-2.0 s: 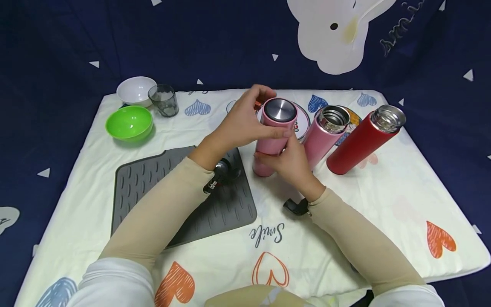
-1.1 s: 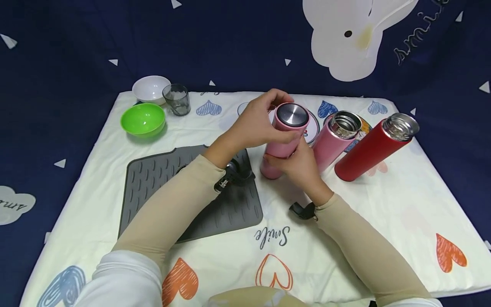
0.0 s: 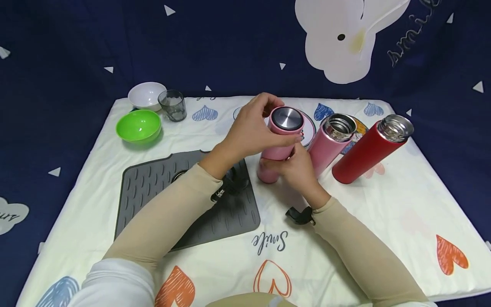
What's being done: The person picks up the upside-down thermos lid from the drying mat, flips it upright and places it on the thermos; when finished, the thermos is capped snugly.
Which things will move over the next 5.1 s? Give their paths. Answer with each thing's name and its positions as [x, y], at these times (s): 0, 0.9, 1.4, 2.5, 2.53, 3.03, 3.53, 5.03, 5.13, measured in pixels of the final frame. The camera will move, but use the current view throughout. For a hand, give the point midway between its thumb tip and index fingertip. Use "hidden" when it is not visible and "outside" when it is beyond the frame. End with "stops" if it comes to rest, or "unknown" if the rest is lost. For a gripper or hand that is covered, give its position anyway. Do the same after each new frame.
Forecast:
pink thermos lid: [180, 176] [180, 176] hidden [185, 182] [186, 182] [242, 213] [250, 204] [309, 177] [312, 177]
pink thermos body: [328, 146] [328, 146] [328, 146] [328, 146] [328, 146] [328, 146] [328, 146] [292, 204] [292, 205]
left hand: [286, 122] [285, 124] [283, 125] [178, 186] [178, 187] [236, 214] [247, 210] [305, 178] [307, 177]
right hand: [263, 149] [263, 152] [264, 151] [278, 217] [277, 216] [241, 214] [261, 201] [273, 209] [273, 208]

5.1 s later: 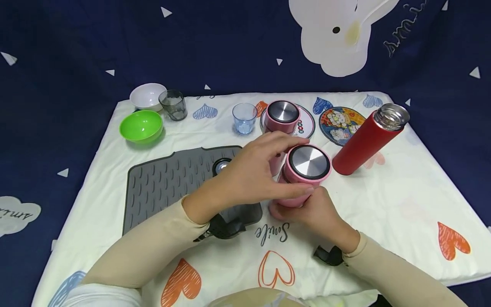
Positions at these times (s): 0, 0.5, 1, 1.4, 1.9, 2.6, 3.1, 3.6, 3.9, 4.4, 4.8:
pink thermos lid: [308, 166] [303, 162] [302, 160] [301, 161] [300, 164] stops

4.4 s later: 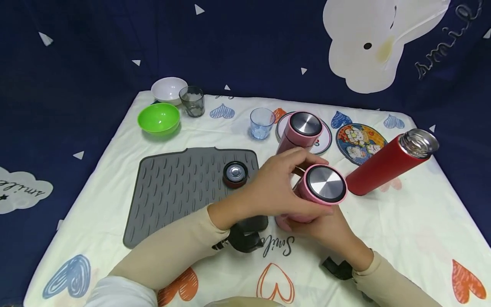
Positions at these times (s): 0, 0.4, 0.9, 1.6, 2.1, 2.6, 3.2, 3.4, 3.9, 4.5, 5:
pink thermos lid: [324, 186] [324, 184] [327, 182] [330, 189] [370, 137] [358, 135] stops
red thermos lid: [236, 174] [236, 174] [236, 174] [236, 174] [236, 174] [235, 174] [244, 186] [271, 217] [278, 215] [255, 197] [250, 197]
pink thermos body: [300, 211] [302, 209] [302, 207] [305, 212] [339, 166] stops
red thermos body: [389, 164] [389, 164] [389, 164] [389, 164] [389, 164] [389, 164] [389, 164] [389, 164] [389, 164] [389, 164] [389, 182]
left hand: [324, 187] [324, 187] [322, 185] [326, 194] [245, 173] [232, 174] [243, 191] [266, 220] [277, 219] [256, 204] [249, 203]
right hand: [285, 208] [284, 210] [285, 207] [287, 212] [322, 165] [317, 161] [317, 230] [283, 228] [277, 222] [412, 166] [368, 176]

